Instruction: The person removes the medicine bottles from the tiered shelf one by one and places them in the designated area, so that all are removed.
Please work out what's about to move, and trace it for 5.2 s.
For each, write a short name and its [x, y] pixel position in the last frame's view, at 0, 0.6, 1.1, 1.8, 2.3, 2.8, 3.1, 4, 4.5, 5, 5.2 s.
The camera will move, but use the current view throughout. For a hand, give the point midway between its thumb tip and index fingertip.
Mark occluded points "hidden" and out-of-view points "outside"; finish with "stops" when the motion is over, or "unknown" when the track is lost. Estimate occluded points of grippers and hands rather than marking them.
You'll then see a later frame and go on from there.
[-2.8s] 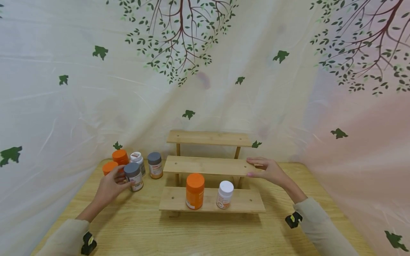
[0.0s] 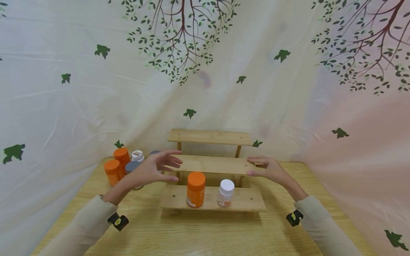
orange medicine bottle with orange cap: [196, 190] [196, 190] [196, 190] [196, 189] [196, 189] [196, 189] [195, 189] [195, 189] [195, 189] [191, 189] [187, 188]
left hand: [181, 166] [191, 176] [195, 182] [197, 185] [197, 185] [197, 185] [196, 184] [196, 183] [196, 184] [191, 182] [188, 181]

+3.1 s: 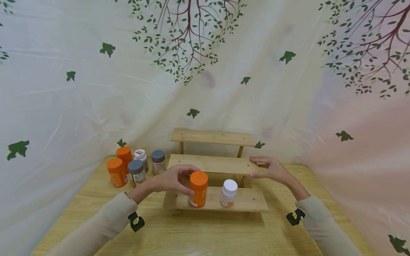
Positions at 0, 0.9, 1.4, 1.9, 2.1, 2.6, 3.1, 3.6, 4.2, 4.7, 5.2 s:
orange medicine bottle with orange cap: [198, 189] [198, 189] [198, 189] [193, 189] [190, 188] [182, 184] [169, 176] [160, 171] [154, 168] stops
left hand: [200, 185] [199, 184] [199, 184] [195, 183] [191, 181] [182, 176] [170, 169] [160, 165] [155, 163] stops

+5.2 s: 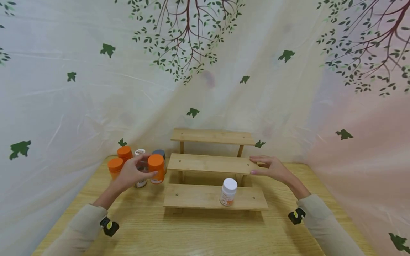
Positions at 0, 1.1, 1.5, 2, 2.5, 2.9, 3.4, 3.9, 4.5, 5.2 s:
left hand: [156, 165] [158, 170] [157, 170] [156, 170] [155, 170] [154, 169] [154, 169] [152, 168] [156, 158] [182, 157]

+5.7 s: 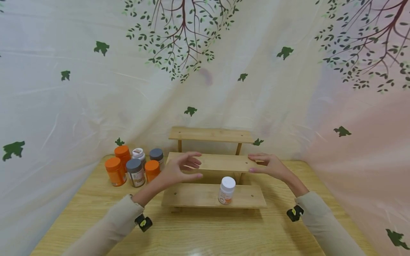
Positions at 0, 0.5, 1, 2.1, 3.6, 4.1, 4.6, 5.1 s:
small white medicine bottle with plain white cap: [227, 191] [227, 191] [227, 191] [226, 191] [206, 189] [191, 185] [171, 179] [152, 178]
left hand: [203, 165] [219, 176] [227, 182] [228, 188] [208, 186] [193, 182] [173, 177] [153, 176]

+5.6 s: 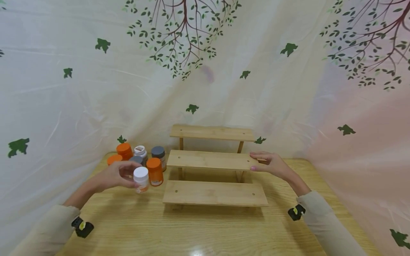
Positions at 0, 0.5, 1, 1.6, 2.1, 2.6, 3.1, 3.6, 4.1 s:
small white medicine bottle with plain white cap: [141, 180] [133, 182] [130, 184] [136, 186] [140, 186] stops
left hand: [142, 177] [134, 180] [130, 181] [136, 183] [141, 183] stops

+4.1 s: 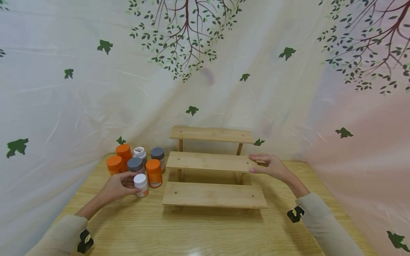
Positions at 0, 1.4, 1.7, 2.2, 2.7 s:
left hand: [142, 183] [137, 171] [142, 159] [158, 142] unknown
right hand: [250, 163] [251, 163] [251, 162] [261, 138] unknown

